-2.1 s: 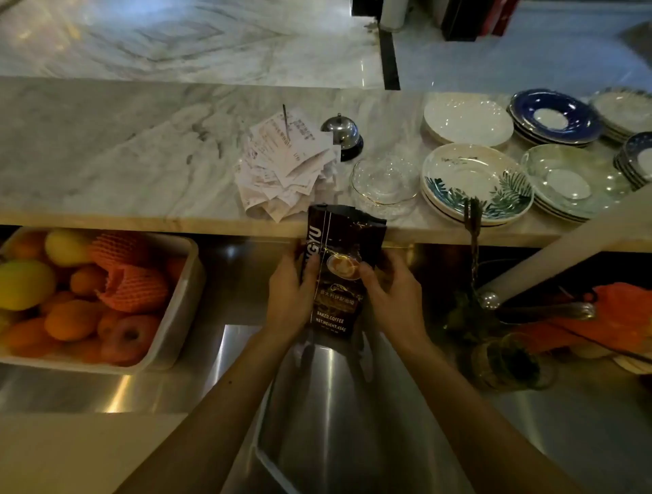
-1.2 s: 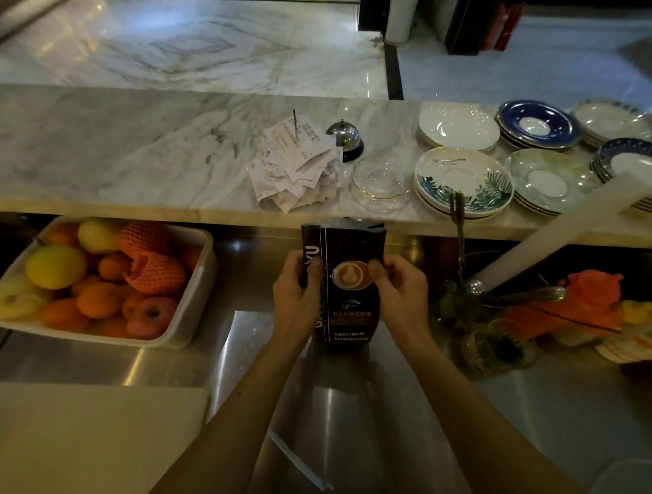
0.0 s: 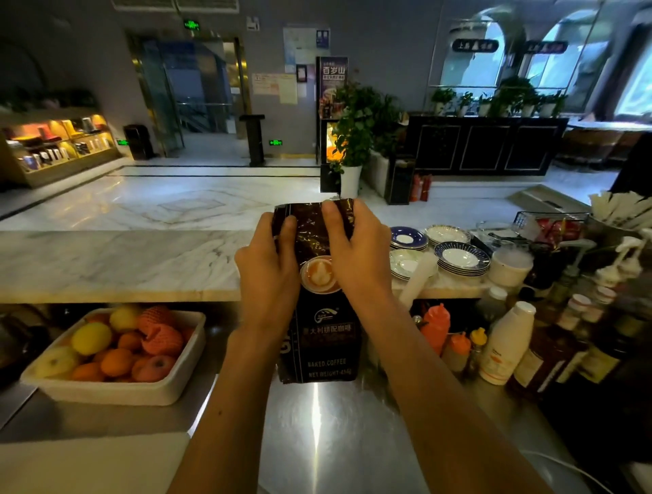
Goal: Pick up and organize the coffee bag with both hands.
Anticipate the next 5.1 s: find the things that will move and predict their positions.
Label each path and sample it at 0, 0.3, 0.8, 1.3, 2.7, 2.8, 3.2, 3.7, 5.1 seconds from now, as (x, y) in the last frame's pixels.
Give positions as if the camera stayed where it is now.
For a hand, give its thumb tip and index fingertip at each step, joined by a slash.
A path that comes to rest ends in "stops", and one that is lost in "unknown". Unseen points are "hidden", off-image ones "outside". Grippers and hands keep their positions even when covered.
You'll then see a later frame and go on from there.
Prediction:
black coffee bag: (320, 297) (259, 302) (216, 307) (278, 279) (293, 267) (302, 271) (292, 282) (275, 270) (279, 284)
left hand: (285, 216)/(293, 219) (240, 196)/(230, 202) (154, 181)/(181, 220) (240, 184)/(254, 184) (229, 191)/(235, 169) (224, 208)/(234, 189) (206, 195)/(229, 192) (254, 187)/(239, 184) (207, 184)/(236, 237)
right hand: (325, 201)/(330, 214) (273, 186)/(279, 200) (255, 175)/(252, 212) (322, 128)/(311, 158) (314, 187)/(304, 156) (320, 188)/(310, 161) (342, 206)/(321, 191) (318, 170)/(292, 148) (317, 174)/(307, 218)

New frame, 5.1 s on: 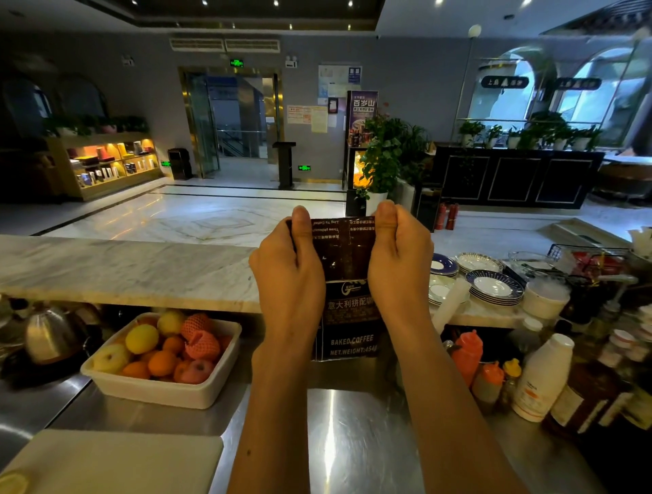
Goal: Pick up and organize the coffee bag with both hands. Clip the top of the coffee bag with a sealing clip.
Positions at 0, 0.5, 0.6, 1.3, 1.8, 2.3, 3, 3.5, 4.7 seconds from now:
black coffee bag: (346, 290) (342, 291) (346, 280) (336, 287) (312, 297) (255, 343) (184, 411) (167, 416) (285, 369)
light blue sealing clip: (277, 431) (277, 431) (277, 431) (277, 431) (277, 431) (277, 431) hidden hidden (352, 343)
left hand: (298, 206)/(314, 249) (314, 217)/(323, 231) (319, 228)/(331, 232) (310, 256)/(320, 249) (286, 270)/(292, 261) (231, 323)/(231, 313) (168, 397)/(166, 383) (151, 408)/(150, 392) (268, 351)/(269, 341)
right hand: (382, 201)/(372, 237) (374, 215)/(371, 217) (381, 207)/(377, 209) (363, 244)/(360, 234) (333, 255)/(332, 250) (303, 317)/(299, 306) (250, 462)/(260, 451) (257, 474)/(259, 467) (402, 330)/(395, 314)

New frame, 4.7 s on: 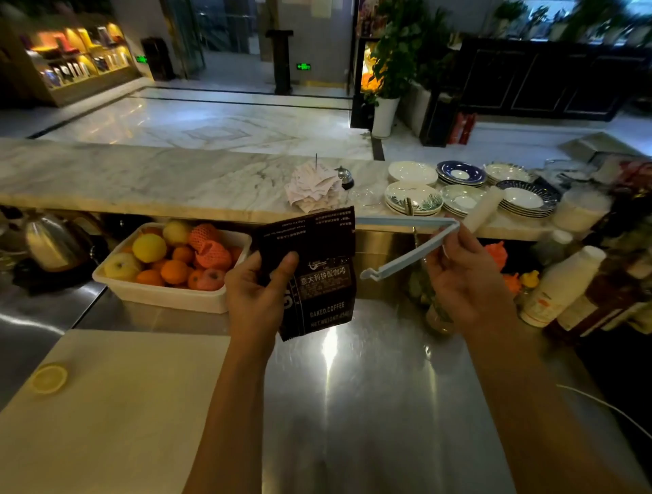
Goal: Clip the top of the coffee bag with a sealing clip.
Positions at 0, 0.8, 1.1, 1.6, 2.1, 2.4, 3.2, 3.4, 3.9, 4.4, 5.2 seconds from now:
black coffee bag: (314, 274) (371, 259) (364, 255) (368, 258) (396, 253) (401, 248) (396, 238) (399, 237) (406, 239) (404, 245) (412, 239)
light blue sealing clip: (407, 242) (362, 229) (354, 217) (358, 218) (397, 196) (400, 194) (394, 180) (398, 179) (406, 179) (405, 184) (416, 181)
left hand: (294, 256)/(295, 245) (351, 232)/(359, 223) (347, 228)/(347, 214) (349, 230)/(346, 214) (380, 227)/(363, 189) (350, 194)/(357, 188) (339, 176)/(347, 178) (345, 173)/(355, 174) (350, 174)/(360, 175) (357, 180)/(362, 177) (394, 184)/(390, 179)
right hand: (448, 234)/(440, 217) (410, 213)/(399, 194) (403, 208)/(400, 195) (394, 216)/(394, 195) (419, 200)/(422, 181) (427, 199)/(428, 178) (426, 187)/(427, 164) (429, 185)/(429, 162) (434, 186)/(438, 162) (434, 192)/(434, 168) (422, 185)/(433, 167)

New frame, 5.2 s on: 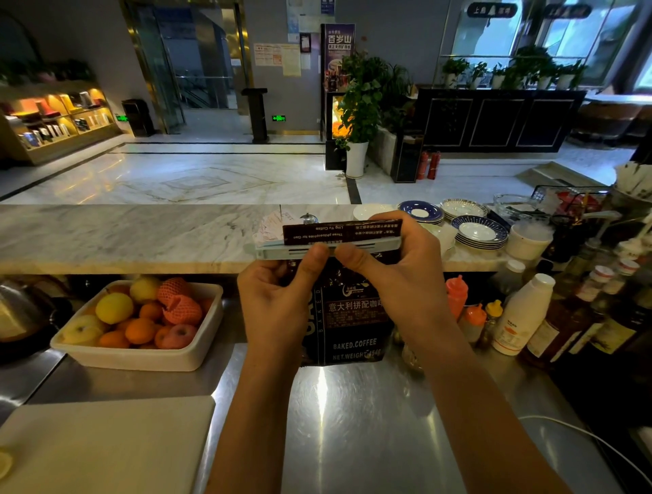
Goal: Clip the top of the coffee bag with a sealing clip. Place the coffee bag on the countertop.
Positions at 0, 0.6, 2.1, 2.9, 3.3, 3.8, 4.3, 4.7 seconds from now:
black coffee bag: (342, 295) (338, 294) outside hidden hidden hidden hidden hidden
light blue sealing clip: (326, 250) (321, 247) outside hidden hidden hidden hidden hidden
left hand: (320, 246)/(321, 239) (297, 239)/(316, 243) outside unknown
right hand: (341, 247)/(356, 228) (363, 240)/(360, 219) outside unknown

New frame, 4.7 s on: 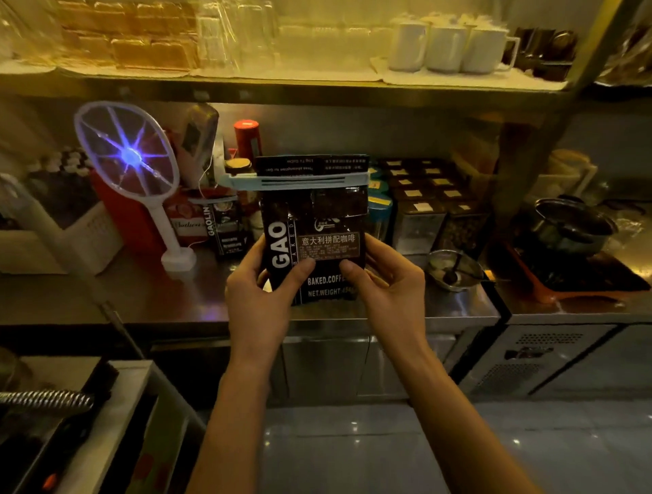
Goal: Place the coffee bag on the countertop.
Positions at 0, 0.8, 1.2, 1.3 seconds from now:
black coffee bag: (314, 231) (283, 230) (282, 244) (282, 248)
light blue sealing clip: (295, 181) (273, 211) (273, 230) (274, 235)
left hand: (309, 260)/(286, 232) (282, 243)/(269, 227) (278, 252)/(268, 241) (273, 254)/(265, 244)
right hand: (344, 264)/(349, 231) (298, 241)/(302, 234) (295, 252)/(299, 245) (292, 252)/(296, 247)

